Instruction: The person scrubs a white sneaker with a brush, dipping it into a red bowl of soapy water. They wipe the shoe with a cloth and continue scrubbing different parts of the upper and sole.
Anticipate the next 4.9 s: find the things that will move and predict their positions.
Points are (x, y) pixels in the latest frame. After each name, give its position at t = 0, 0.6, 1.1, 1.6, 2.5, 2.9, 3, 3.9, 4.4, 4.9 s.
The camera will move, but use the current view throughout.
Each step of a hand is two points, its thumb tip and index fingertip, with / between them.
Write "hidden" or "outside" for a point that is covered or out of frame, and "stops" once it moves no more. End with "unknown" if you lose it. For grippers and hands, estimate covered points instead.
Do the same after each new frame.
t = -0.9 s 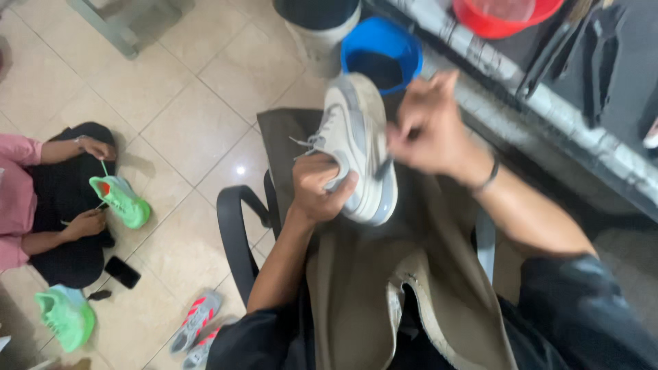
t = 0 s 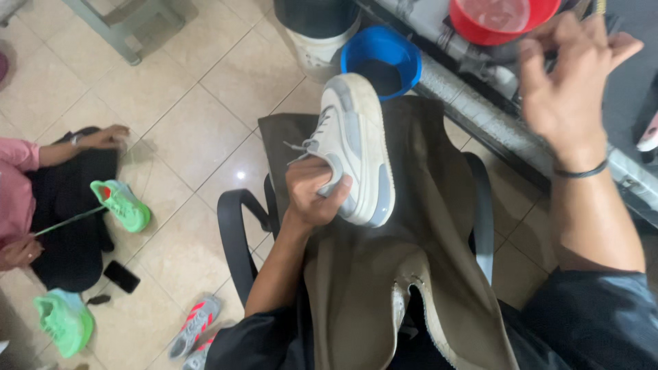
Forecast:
white and grey sneaker: (355, 149) (359, 147) (397, 64) (412, 39) (390, 30) (410, 50) (415, 41) (405, 41) (418, 32) (419, 35)
black long-handled scrub brush: (522, 51) (537, 7) outside (526, 2) outside outside outside outside (451, 42) (466, 8)
left hand: (346, 176)/(322, 198) (352, 165)/(328, 194) (387, 97)/(367, 120) (402, 76)/(380, 103) (385, 64)/(366, 91) (396, 87)/(373, 113) (400, 83)/(374, 110) (378, 78)/(363, 110) (395, 69)/(371, 110) (401, 72)/(383, 111)

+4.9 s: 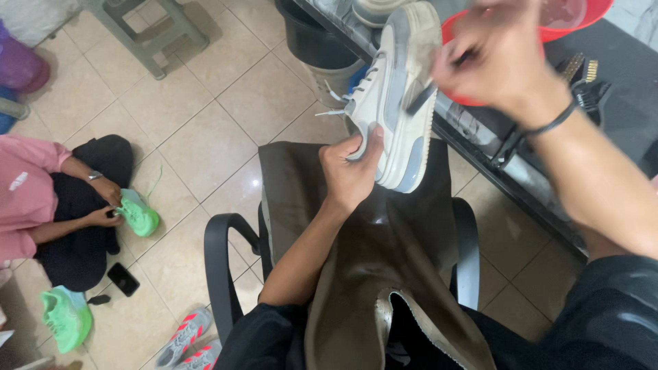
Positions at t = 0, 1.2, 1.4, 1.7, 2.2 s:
black long-handled scrub brush: (444, 75) (439, 75) (426, 113) (435, 105) (437, 91)
right hand: (438, 52)/(461, 78) (431, 54)/(461, 75) (408, 92)/(421, 108) (417, 85)/(441, 102) (430, 65)/(453, 88)

